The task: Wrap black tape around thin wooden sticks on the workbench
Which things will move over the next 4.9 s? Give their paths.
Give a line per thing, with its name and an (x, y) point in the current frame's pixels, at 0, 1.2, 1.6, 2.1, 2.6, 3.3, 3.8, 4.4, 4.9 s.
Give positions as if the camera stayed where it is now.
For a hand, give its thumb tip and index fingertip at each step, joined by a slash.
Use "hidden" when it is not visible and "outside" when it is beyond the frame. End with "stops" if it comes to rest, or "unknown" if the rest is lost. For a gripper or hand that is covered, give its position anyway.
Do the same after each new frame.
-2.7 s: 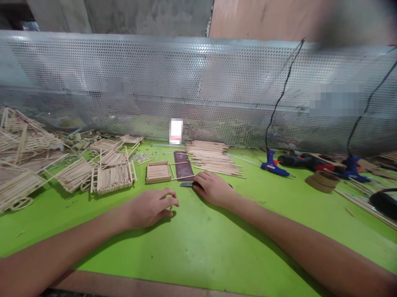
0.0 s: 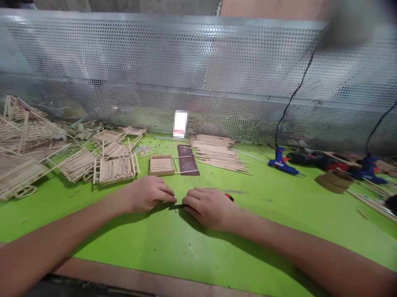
left hand: (169, 199)/(177, 202) (166, 198)/(177, 200) (177, 206)/(171, 209) (176, 208)/(170, 212) (173, 208)/(167, 212) (183, 210)/(183, 195) (180, 205)/(179, 201) (181, 213)/(177, 208) (180, 212)/(178, 208)

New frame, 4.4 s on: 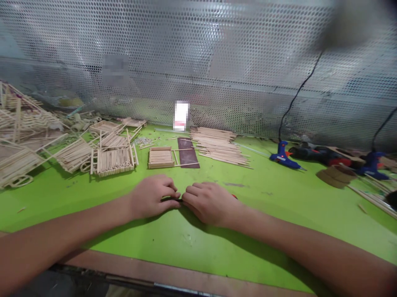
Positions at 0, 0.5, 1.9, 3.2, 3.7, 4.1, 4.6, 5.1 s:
left hand: (180, 204)/(176, 199) (179, 204)/(177, 200) (175, 199)/(171, 203) (179, 205)/(178, 200) (178, 204)/(176, 200) (177, 199)/(172, 199) (175, 199)/(167, 203) (172, 199)/(166, 203)

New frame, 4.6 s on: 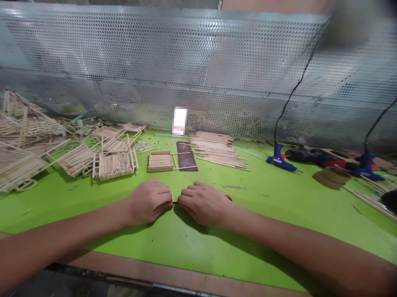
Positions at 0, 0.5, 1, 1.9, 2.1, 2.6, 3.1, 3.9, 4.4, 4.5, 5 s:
short thin wooden stick: (172, 201) (171, 200) (172, 199) (172, 199) (170, 199) (164, 198) (171, 199) stops
left hand: (174, 201)/(166, 206) (171, 201)/(165, 205) (174, 205)/(172, 201) (172, 205)/(172, 199) (170, 203)/(164, 206) (165, 202)/(159, 206) (166, 208)/(176, 195) (166, 208)/(176, 199) (169, 201)/(167, 203) (168, 200)/(167, 204) (165, 202)/(162, 208)

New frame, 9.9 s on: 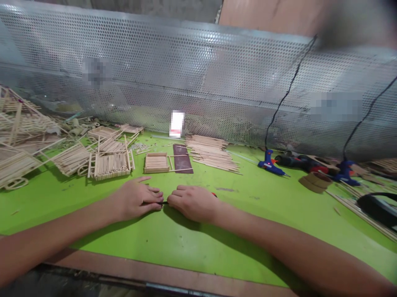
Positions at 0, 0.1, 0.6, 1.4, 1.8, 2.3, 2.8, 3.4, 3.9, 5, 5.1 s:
left hand: (161, 207)/(164, 205) (161, 207)/(164, 205) (161, 207)/(168, 201) (161, 211)/(171, 200) (160, 210)/(170, 202) (159, 210)/(170, 200) (157, 209)/(168, 197) (157, 210)/(169, 198) (155, 209)/(167, 202) stops

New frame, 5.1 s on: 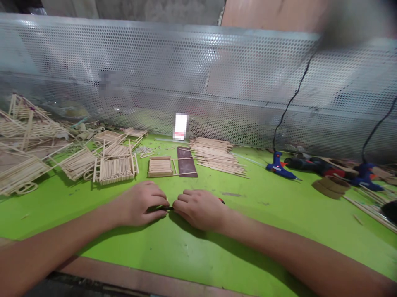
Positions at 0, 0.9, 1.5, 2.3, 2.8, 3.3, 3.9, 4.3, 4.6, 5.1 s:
red and black utility knife: (193, 205) (193, 205) (194, 205) (193, 206) (194, 205) (192, 206) (193, 192) (213, 182) stops
short thin wooden stick: (168, 208) (170, 207) (169, 208) (167, 206) (166, 207) (163, 205) (162, 200) (165, 191) (169, 200) (172, 201)
left hand: (167, 212)/(169, 208) (166, 210)/(171, 208) (164, 214)/(173, 207) (163, 214)/(170, 211) (166, 209)/(166, 206) (159, 205)/(162, 207) (164, 201)/(161, 202) (165, 192)/(162, 193) (170, 201)/(166, 198) (171, 204)/(169, 204)
right hand: (175, 211)/(177, 210) (175, 210)/(176, 209) (176, 210)/(177, 210) (178, 210)/(180, 211) (179, 210)/(180, 211) (171, 211)/(174, 211) (180, 189)/(181, 190) (189, 179)/(187, 177) (170, 202)/(168, 202) (174, 201)/(178, 205)

